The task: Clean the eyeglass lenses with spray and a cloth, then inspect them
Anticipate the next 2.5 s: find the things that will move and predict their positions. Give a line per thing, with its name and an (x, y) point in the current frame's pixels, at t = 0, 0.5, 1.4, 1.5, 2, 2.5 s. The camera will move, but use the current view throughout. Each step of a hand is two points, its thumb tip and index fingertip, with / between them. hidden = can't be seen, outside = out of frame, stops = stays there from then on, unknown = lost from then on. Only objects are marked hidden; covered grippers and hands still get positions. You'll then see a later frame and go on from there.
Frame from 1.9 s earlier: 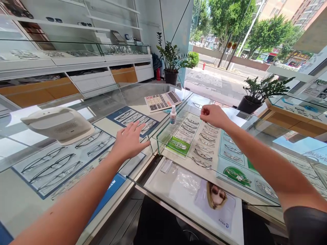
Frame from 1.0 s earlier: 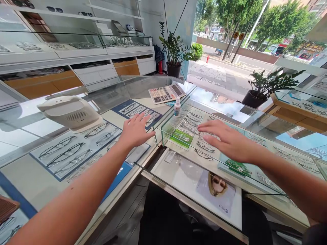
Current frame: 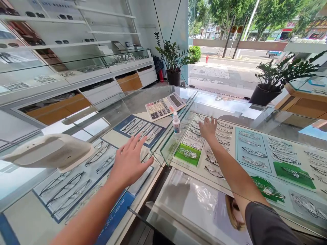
left hand: (151, 155)/(146, 138) (149, 157)/(146, 139) (151, 155)/(147, 138) (153, 155)/(148, 137) (150, 163)/(148, 150) unknown
right hand: (200, 121)/(204, 119) (198, 119)/(200, 120) (182, 150)/(180, 146) (186, 163)/(183, 159) outside/(230, 235) (262, 239)/(264, 202)

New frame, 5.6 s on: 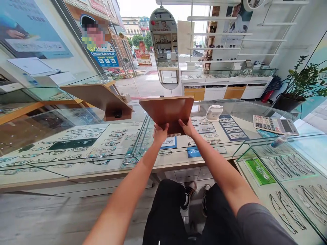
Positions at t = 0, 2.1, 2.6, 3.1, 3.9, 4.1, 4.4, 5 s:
brown wooden tabletop mirror: (169, 113) outside outside outside stops
small white speaker device: (214, 112) (214, 112) (214, 112) (214, 112) (214, 108) (214, 108) (233, 103) (281, 111)
large white calculator: (275, 125) (275, 125) (275, 125) (275, 125) (307, 140) (318, 146) outside outside
right hand: (178, 119)/(184, 116) outside outside outside unknown

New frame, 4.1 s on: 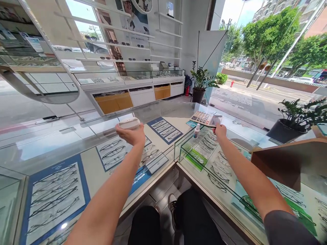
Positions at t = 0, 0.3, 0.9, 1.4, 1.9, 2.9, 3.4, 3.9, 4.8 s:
small white speaker device: (129, 123) (148, 111) (190, 107) (193, 109) (196, 111) stops
large white calculator: (216, 125) (225, 128) (224, 137) (228, 140) stops
drawer holding colorful leaflets: hidden hidden hidden hidden hidden (129, 210) (129, 216) (133, 223) (165, 178)
left hand: (141, 124)/(118, 124) (159, 115)/(139, 109) (197, 113)/(187, 103) (199, 114)/(189, 104) (159, 137)/(159, 142) (117, 218)/(118, 223) (120, 226)/(120, 236) (126, 244)/outside (153, 199)/(154, 203)

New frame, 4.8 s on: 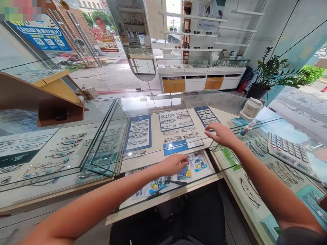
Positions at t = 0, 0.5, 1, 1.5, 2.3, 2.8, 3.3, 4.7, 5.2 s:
thin metal-framed eyeglasses: hidden (211, 122) (211, 122) (212, 121) (213, 122) (213, 121) (206, 139) (210, 122) (212, 121)
left hand: (189, 163)/(188, 167) (208, 133)/(208, 131) (214, 124)/(213, 123) (215, 124)/(212, 124) (214, 124)/(213, 125) (214, 123)/(214, 125) (206, 144)/(205, 145) (212, 123)/(213, 124) (220, 116)/(211, 119)
right hand: (206, 134)/(205, 135) (207, 129)/(211, 135) (205, 129)/(211, 136) (205, 128)/(211, 135) (204, 129)/(211, 136) (203, 130)/(209, 136) (217, 120)/(220, 129) (213, 123)/(214, 130) (209, 125)/(211, 131)

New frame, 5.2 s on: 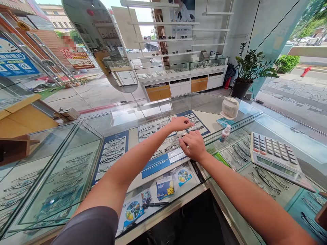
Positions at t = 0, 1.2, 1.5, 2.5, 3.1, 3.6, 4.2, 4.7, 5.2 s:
dark-framed eyeglasses: (190, 120) (190, 120) (190, 120) (190, 119) (190, 120) (186, 137) (175, 186) (181, 112) (186, 118)
left hand: (195, 124)/(188, 128) (190, 126)/(189, 123) (190, 119)/(189, 119) (189, 120)/(190, 122) (188, 119)/(190, 122) unknown
right hand: (179, 139)/(184, 146) (203, 123)/(205, 135) (202, 123)/(204, 135) (201, 124)/(202, 136) (200, 124)/(201, 135) (202, 123)/(203, 135) (203, 125)/(202, 136) (202, 124)/(201, 135) (200, 123)/(200, 135)

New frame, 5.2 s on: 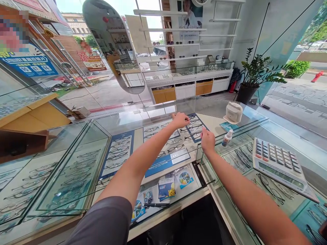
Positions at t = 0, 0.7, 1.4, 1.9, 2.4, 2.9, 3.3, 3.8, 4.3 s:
beige cleaning cloth: hidden hidden hidden hidden hidden outside (122, 180) (118, 180) (132, 162)
left hand: (190, 122)/(188, 124) (186, 120)/(183, 121) (134, 223)/(135, 188) (118, 203)/(114, 172) (116, 194)/(113, 173) (121, 182)/(115, 174) (121, 182)/(117, 174) (113, 183)/(118, 170) (122, 153)/(126, 157)
right hand: (203, 126)/(202, 138) (202, 128)/(201, 139) (236, 132)/(245, 132) unknown

